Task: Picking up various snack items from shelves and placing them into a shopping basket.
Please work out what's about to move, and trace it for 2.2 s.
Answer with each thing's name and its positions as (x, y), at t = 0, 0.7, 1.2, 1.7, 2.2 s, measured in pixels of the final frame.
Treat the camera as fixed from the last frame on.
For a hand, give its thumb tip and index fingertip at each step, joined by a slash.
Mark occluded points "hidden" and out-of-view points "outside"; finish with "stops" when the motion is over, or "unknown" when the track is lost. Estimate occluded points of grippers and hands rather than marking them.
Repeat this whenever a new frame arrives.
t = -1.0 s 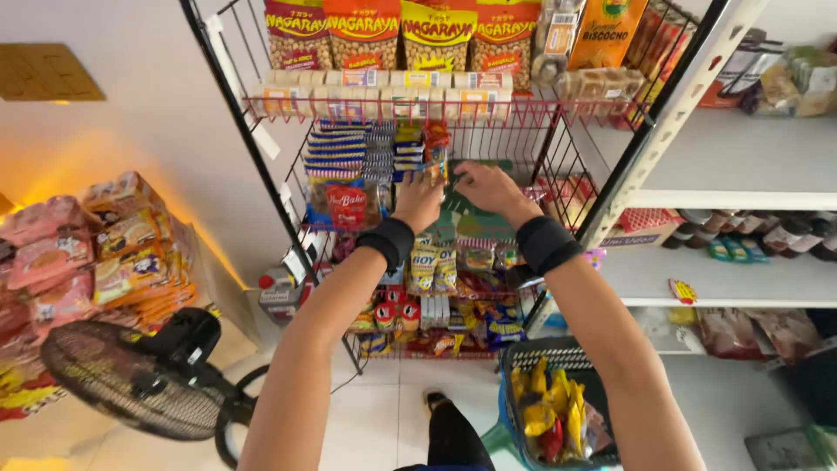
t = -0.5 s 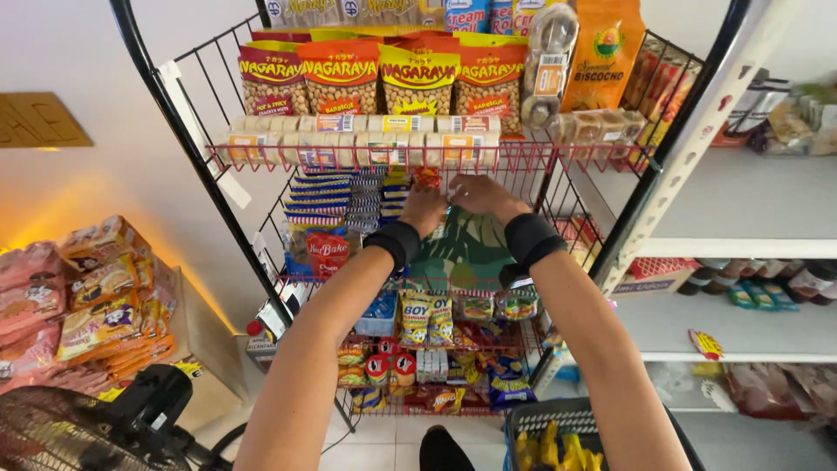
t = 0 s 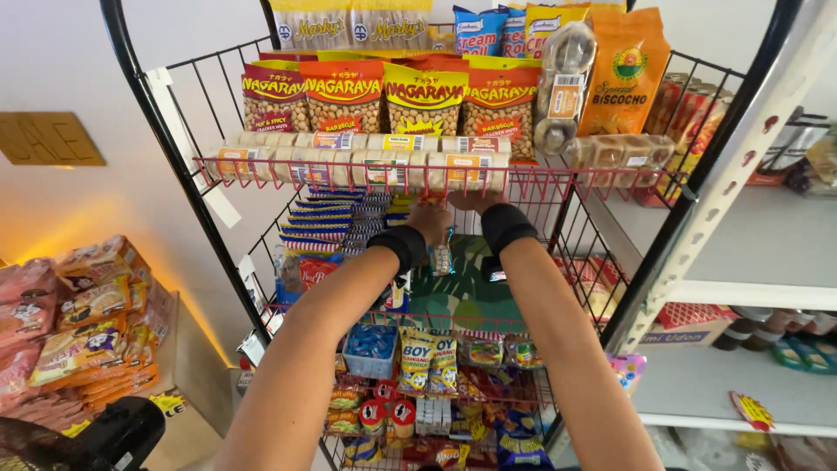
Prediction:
red and orange snack packet: (434, 199) (438, 198) (450, 209) (519, 224) outside
bunch of blue and orange snack bars: (441, 255) (445, 264) (449, 276) (497, 295) (488, 459)
left hand: (441, 227)/(442, 217) (448, 253)/(447, 240) (451, 253)/(449, 241) (470, 295)/(489, 280) (459, 464)/(465, 454)
right hand: (457, 190)/(460, 181) (448, 217)/(437, 197) (454, 215)/(464, 196) (520, 247)/(535, 232) outside

